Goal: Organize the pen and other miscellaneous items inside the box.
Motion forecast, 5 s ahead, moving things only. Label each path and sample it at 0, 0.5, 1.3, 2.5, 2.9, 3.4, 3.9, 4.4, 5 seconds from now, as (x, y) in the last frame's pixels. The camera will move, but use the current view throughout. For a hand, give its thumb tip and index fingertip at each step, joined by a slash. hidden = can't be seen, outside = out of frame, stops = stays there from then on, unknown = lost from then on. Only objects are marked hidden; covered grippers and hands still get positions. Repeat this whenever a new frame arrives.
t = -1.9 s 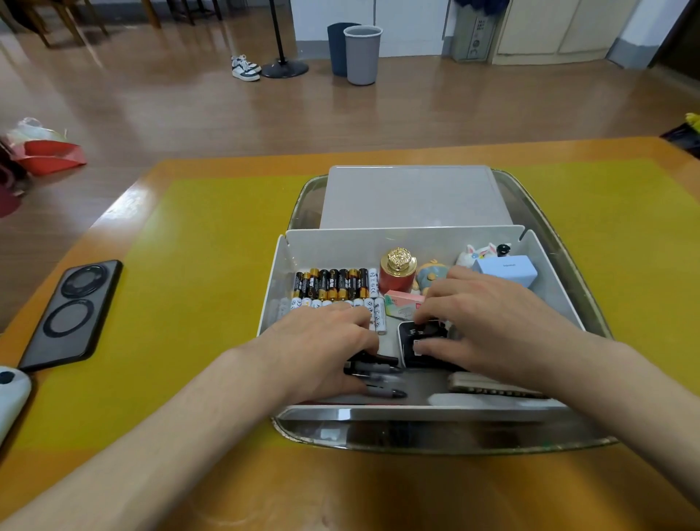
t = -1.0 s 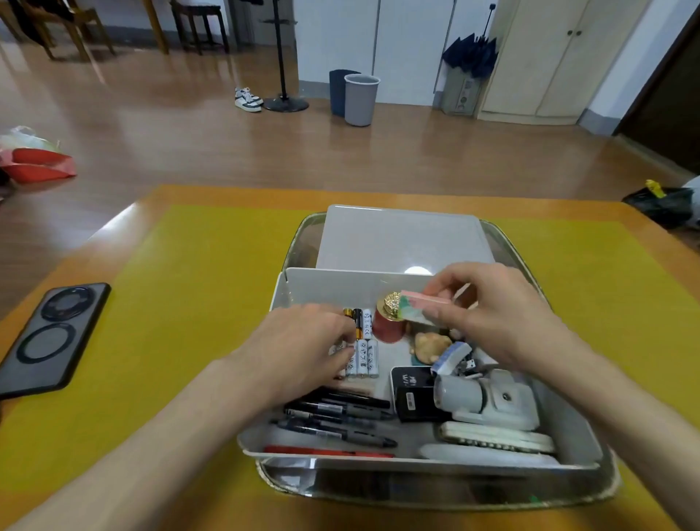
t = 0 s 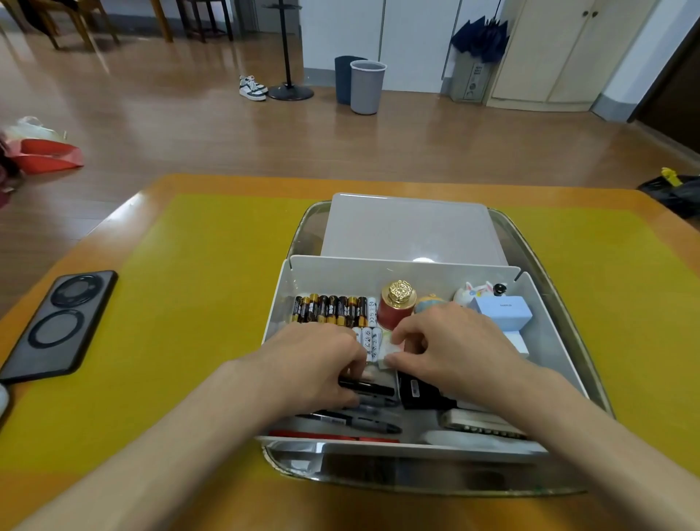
pink and green eraser: (387, 350) (392, 344) (389, 336) (395, 328) (398, 328) (402, 330) stops
white folding mini fan gadget: (460, 386) (460, 386) (460, 386) (460, 386) (460, 386) (460, 386) (515, 392) (514, 374) (420, 343)
black pen: (363, 386) (359, 389) (350, 395) (344, 405) stops
tan wooden pencil: (356, 373) (356, 373) (356, 373) (355, 381) (353, 381) (359, 381) (358, 390) (358, 401) (358, 401)
left hand: (360, 395)/(355, 377) (346, 376)/(340, 368) (326, 391)/(325, 386) (350, 368)/(346, 364) (351, 370)/(345, 367) (357, 365)/(346, 363) (423, 409)/(421, 369) (343, 377)/(342, 355) (339, 382)/(336, 387)
right hand: (383, 349)/(394, 340) (391, 347)/(397, 334) (386, 380)/(386, 384) (400, 328)/(407, 330) (402, 322)/(401, 316) (415, 323)/(422, 317) (511, 428)/(487, 359) (523, 408)/(498, 361) (428, 370)/(418, 327)

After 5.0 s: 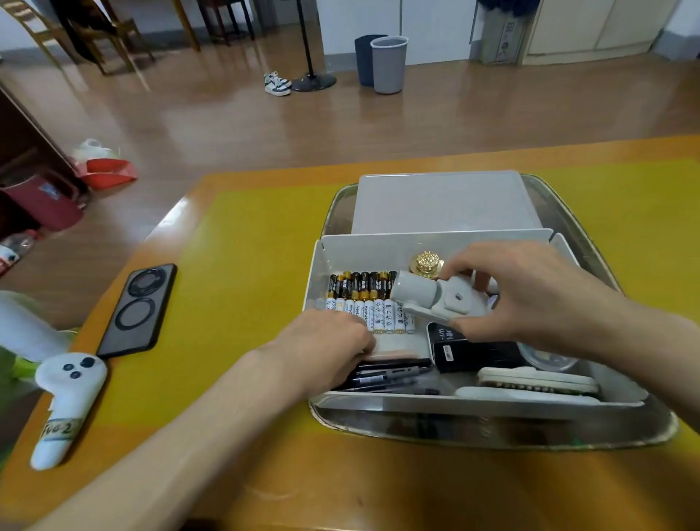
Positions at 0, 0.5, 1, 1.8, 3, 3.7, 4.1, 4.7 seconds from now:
white folding mini fan gadget: (440, 298) (391, 311) (364, 335) (366, 340) (369, 338) (383, 330) (383, 330) (368, 337)
black and silver BENTE case: (477, 355) (477, 355) (477, 355) (477, 355) (477, 355) (477, 355) (477, 355) (455, 355)
left hand: (373, 346)/(371, 352) (355, 342)/(366, 330) (335, 324)/(348, 298) (335, 342)/(336, 327) (359, 343)/(372, 316) (381, 384)/(379, 368) (372, 365)/(384, 364) (356, 339)/(360, 326)
right hand: (453, 328)/(443, 290) (410, 334)/(397, 297) (387, 348)/(371, 315) (380, 352)/(363, 316) (407, 369)/(414, 360) (501, 286)/(507, 294) (529, 336)/(521, 328) (455, 365)/(438, 339)

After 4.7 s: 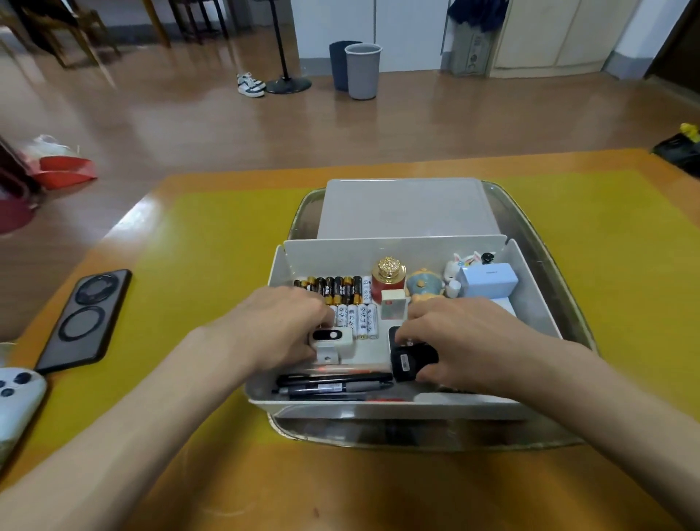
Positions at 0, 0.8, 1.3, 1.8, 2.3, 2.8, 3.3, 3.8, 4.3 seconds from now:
white folding mini fan gadget: (329, 343) (326, 345) (323, 344) (318, 342) (312, 340) stops
black and silver BENTE case: (416, 359) (403, 313) (429, 316) (433, 339) (351, 293) (316, 280) (306, 287) (325, 299) (433, 337)
small blue and white stapler: (446, 324) (446, 324) (446, 324) (446, 324) (445, 329) (414, 315) (376, 332) (414, 304) (461, 285)
left hand: (316, 345)/(321, 332) (319, 344)/(321, 334) (365, 334)/(371, 308) (419, 345)/(414, 334) (331, 303)/(321, 300) (305, 286)/(296, 282) (302, 290)/(293, 285) (320, 304)/(306, 302) (424, 341)/(416, 332)
right hand: (413, 369)/(398, 344) (405, 302)/(410, 295) (439, 312)/(442, 297) (454, 319)/(456, 314) (455, 337)/(435, 315) (395, 337)/(405, 312) (362, 340)/(360, 318) (403, 308)/(410, 295) (450, 285)/(457, 273)

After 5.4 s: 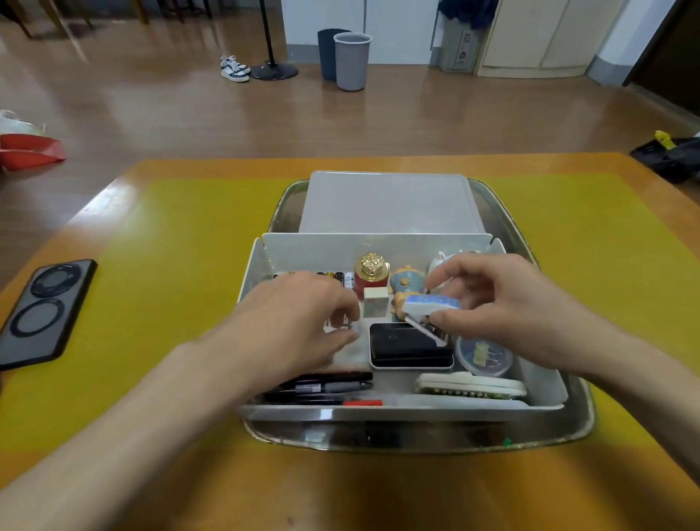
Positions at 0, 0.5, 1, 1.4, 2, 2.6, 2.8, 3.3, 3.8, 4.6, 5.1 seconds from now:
pink and green eraser: (376, 302) (376, 302) (376, 302) (376, 302) (376, 302) (376, 302) (376, 302) (376, 302) (375, 298) (349, 342) (345, 344)
small blue and white stapler: (430, 313) (391, 374) (388, 374) (362, 326) (346, 333) (378, 323) (389, 315) (384, 326) (419, 282) (379, 288) (370, 306)
left hand: (365, 329)/(359, 314) (337, 350)/(341, 339) (322, 348)/(330, 320) (307, 350)/(318, 322) (306, 357)/(304, 332) (341, 344)/(323, 319) (362, 321)/(355, 295) (362, 327)/(359, 299) (379, 293)/(379, 279) (346, 326)/(344, 333) (346, 332)/(348, 331)
right hand: (430, 320)/(428, 294) (399, 380)/(394, 362) (391, 378)/(388, 361) (364, 329)/(355, 316) (335, 337)/(331, 308) (387, 305)/(368, 306) (403, 292)/(382, 302) (393, 307)/(379, 307) (433, 263)/(422, 277) (391, 282)/(376, 277) (392, 306)/(377, 298)

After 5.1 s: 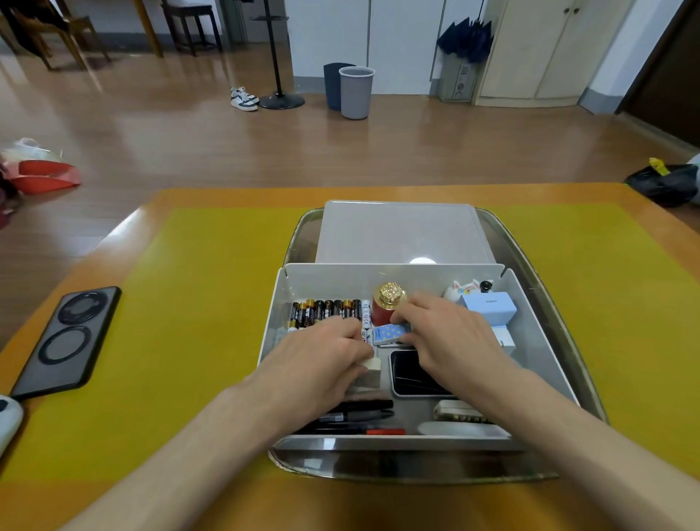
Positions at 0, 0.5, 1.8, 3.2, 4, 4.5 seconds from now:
black and silver BENTE case: (416, 373) (416, 373) (416, 373) (430, 375) (440, 346) (419, 380)
small blue and white stapler: (390, 334) (389, 332) (404, 311) (389, 334) stops
left hand: (371, 361)/(372, 360) (377, 362)/(383, 350) (368, 291)/(374, 278) (375, 375)/(370, 359) (371, 370)/(372, 357) (392, 368)/(402, 358)
right hand: (411, 334)/(397, 327) (401, 329)/(393, 319) (417, 312)/(410, 302) (441, 385)/(440, 365) (454, 356)/(456, 352) (430, 392)/(430, 374)

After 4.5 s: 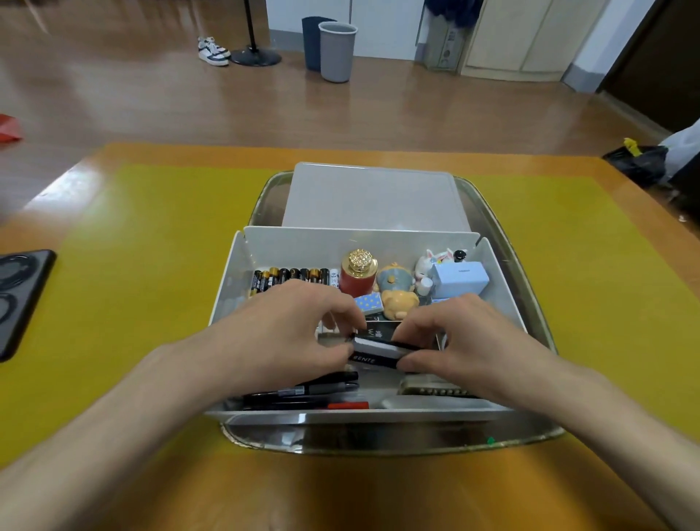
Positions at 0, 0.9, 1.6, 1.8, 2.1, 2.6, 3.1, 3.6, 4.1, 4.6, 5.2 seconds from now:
pink and green eraser: (334, 355) (336, 373) (342, 320) (337, 298) (349, 338) (337, 337) (344, 340) (326, 346) (331, 347) stops
white folding mini fan gadget: hidden hidden hidden hidden (293, 344) (294, 345) (284, 329) (262, 334) (288, 330) (302, 332) (295, 347)
black and silver BENTE case: (383, 351) (396, 329) (379, 337) (379, 337) (379, 337) (379, 337) (379, 337) hidden hidden hidden hidden
left hand: (355, 340)/(366, 329) (359, 356)/(344, 328) (362, 336)/(345, 295) (361, 324)/(345, 277) (292, 358)/(290, 320) (284, 350)/(279, 330) (284, 337)/(264, 318) (264, 347)/(257, 312) (288, 342)/(274, 323) (304, 345)/(285, 325) (287, 372)/(276, 331)
right hand: (395, 364)/(396, 346) (400, 348)/(392, 318) (370, 327)/(372, 312) (342, 307)/(340, 303) (354, 310)/(347, 313) (323, 343)/(333, 317) (341, 353)/(351, 323) (326, 356)/(334, 325) (330, 364)/(344, 331) (342, 364)/(348, 338) (339, 356)/(340, 337)

